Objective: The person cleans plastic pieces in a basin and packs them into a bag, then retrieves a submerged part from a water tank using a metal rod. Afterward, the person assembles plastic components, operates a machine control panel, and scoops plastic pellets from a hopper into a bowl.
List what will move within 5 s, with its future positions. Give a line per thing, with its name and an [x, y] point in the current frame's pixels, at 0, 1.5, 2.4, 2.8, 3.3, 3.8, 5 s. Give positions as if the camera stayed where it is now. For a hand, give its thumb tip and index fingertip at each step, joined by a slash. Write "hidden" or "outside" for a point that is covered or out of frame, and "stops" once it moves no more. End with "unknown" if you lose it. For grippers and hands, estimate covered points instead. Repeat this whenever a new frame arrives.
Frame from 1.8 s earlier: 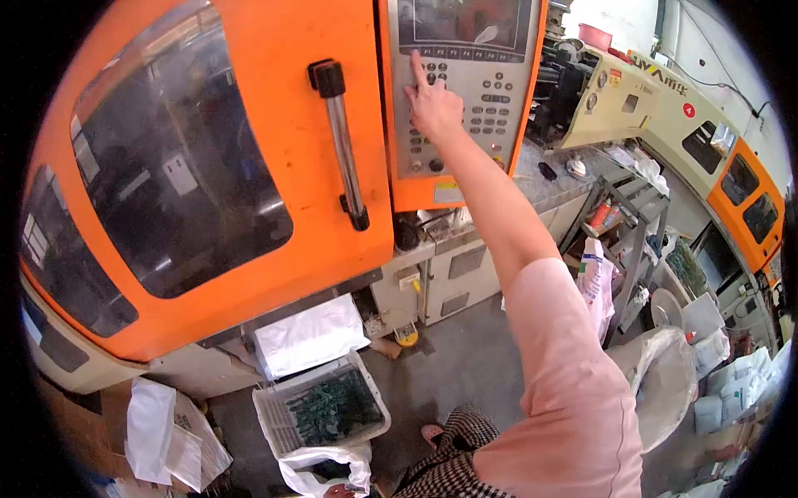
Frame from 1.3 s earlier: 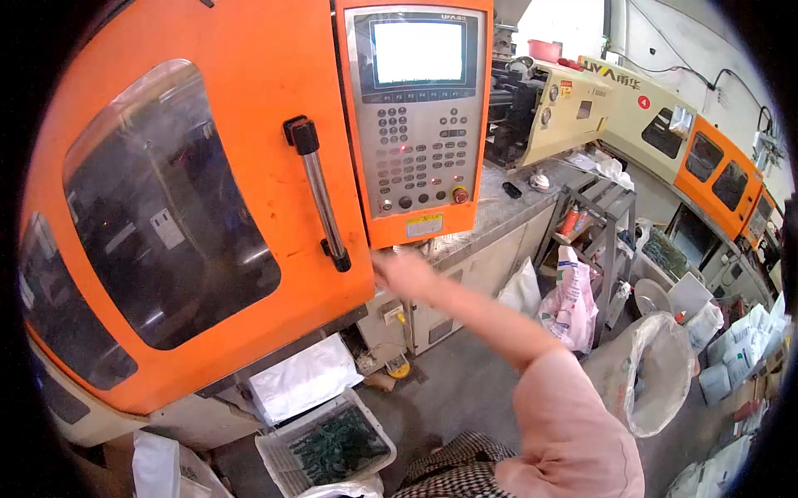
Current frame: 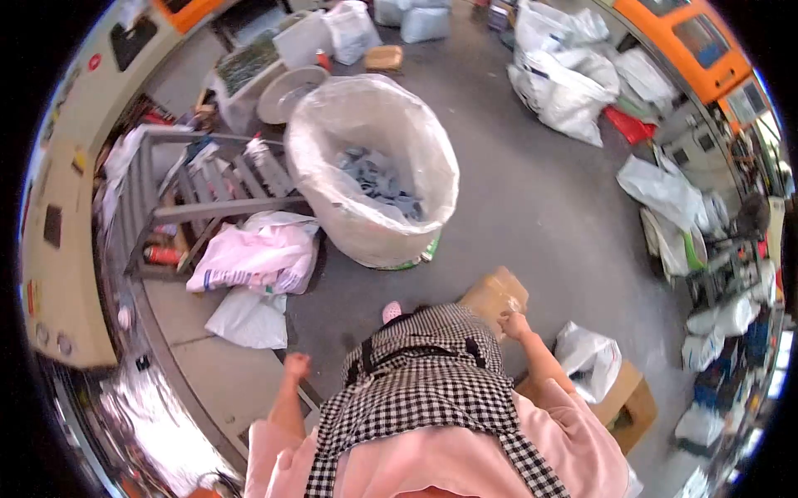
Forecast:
long metal rod: hidden [295, 31] [295, 31] [297, 28] [296, 34] outside [297, 15]
left hand: [309, 355]/[309, 358] [410, 18]/[406, 19] [320, 44]/[319, 45] [323, 7]/[323, 7] [341, 6]/[341, 7] [324, 4]/[323, 5] [329, 6]/[329, 8]
right hand: [500, 321]/[503, 314] [519, 75]/[522, 79] outside [328, 9]/[328, 10] [325, 14]/[324, 15] outside [312, 0]/[312, 2]

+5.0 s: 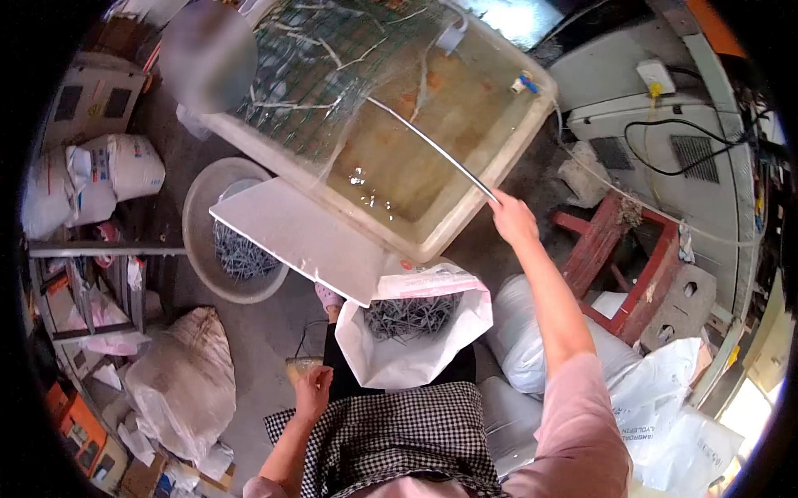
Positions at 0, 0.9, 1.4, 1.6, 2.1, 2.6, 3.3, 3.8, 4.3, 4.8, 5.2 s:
long metal rod: [435, 144] [543, 115] [526, 104] [503, 110] [506, 136] [472, 118] [452, 154] [419, 129] [433, 165] [397, 131] [483, 181]
gray plastic part with runner: [449, 40] [451, 50] [450, 56] [442, 51] [434, 48] hidden hidden hidden hidden hidden hidden
left hand: [331, 373]/[329, 370] [354, 369]/[351, 368] [355, 368]/[353, 367] [352, 364]/[350, 364] [347, 366]/[344, 366] [351, 362]/[348, 362] [347, 371]/[344, 371] [348, 372]/[345, 372] [360, 371]/[358, 371] [358, 368]/[357, 366] [342, 376]/[340, 373]
right hand: [496, 203]/[495, 193] [625, 211]/[625, 197] [595, 155]/[595, 153] [561, 171]/[562, 163] [560, 224]/[562, 217] [511, 174]/[512, 170] [509, 224]/[509, 215] [469, 179]/[468, 173] [502, 231]/[501, 223] [440, 179]/[440, 173] [551, 297]/[553, 282]

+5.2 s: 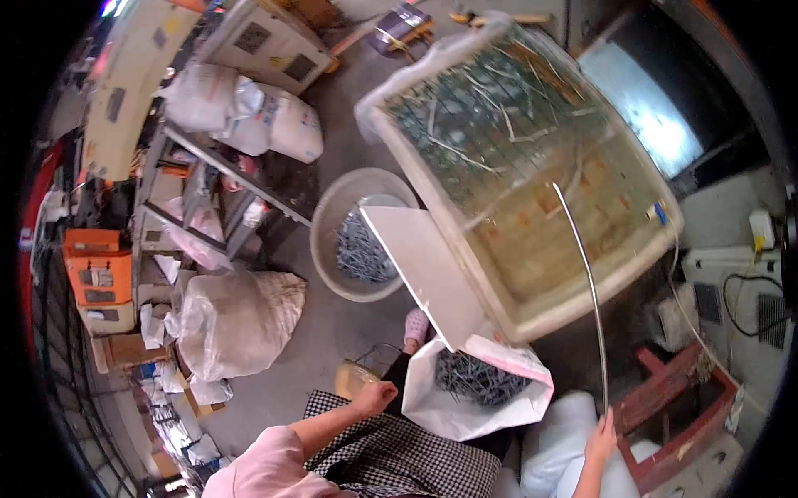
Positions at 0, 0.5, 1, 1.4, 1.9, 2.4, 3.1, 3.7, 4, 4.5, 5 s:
long metal rod: [592, 293] [567, 220] [554, 190] [563, 190] [563, 190] [563, 190] hidden hidden hidden hidden hidden
left hand: [395, 394]/[394, 391] [350, 385]/[350, 384] [266, 373]/[268, 373] [294, 452]/[297, 453] [256, 410]/[260, 413] [177, 319]/[181, 321] [180, 297]/[183, 299] [94, 187]/[92, 183] [80, 145]/[77, 147] [85, 144]/[84, 146] [85, 144]/[84, 147]
right hand: [602, 416]/[609, 403] [573, 338]/[583, 321] [448, 337]/[457, 312] [354, 385]/[349, 370] [265, 324]/[267, 316] [193, 226]/[192, 216] [154, 168]/[154, 151] [147, 164]/[150, 152] [93, 116]/[90, 112] [92, 96]/[93, 87] [94, 96]/[95, 86]

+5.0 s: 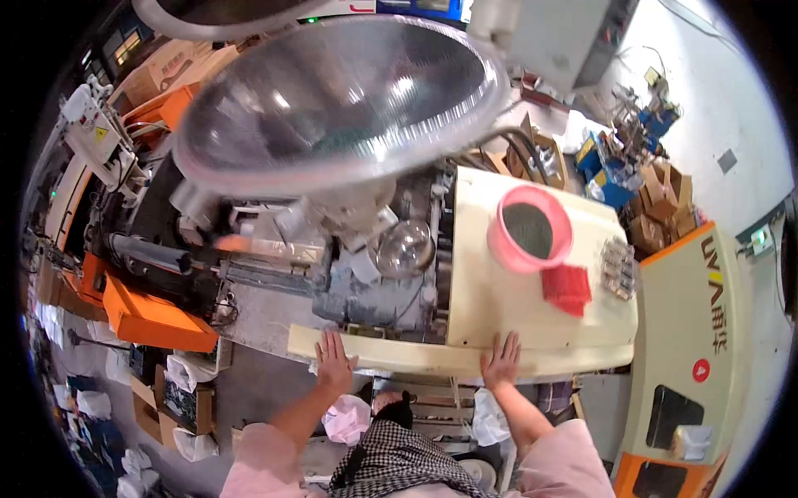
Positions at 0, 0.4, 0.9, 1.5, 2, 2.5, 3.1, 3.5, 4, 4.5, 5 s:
steel bowl: [404, 249] hidden hidden hidden [280, 335] [82, 218] [354, 137] [346, 123] [328, 162] [325, 102] [519, 122]
scoop of green plastic pellets: hidden [352, 141] [352, 141] [352, 141] [352, 141] [352, 141] [352, 141] [352, 141] [355, 161] [380, 81] [587, 115]
left hand: [355, 359]/[333, 336] [325, 376]/[305, 357] [338, 321]/[333, 320] [331, 368]/[327, 369] [238, 341]/[239, 336] [43, 194]/[52, 194] [334, 89]/[366, 68] [314, 90]/[339, 61] [306, 104]/[323, 106] [299, 79]/[300, 82] [546, 71]/[547, 72]
right hand: [482, 356]/[500, 333] [487, 350]/[499, 321] [452, 260]/[459, 247] [456, 255]/[457, 236] [347, 295]/[337, 262] [441, 294]/[434, 284] [466, 310]/[461, 306] [467, 305]/[462, 298] [461, 305]/[459, 293] [536, 253]/[528, 262] [535, 275]/[533, 285]

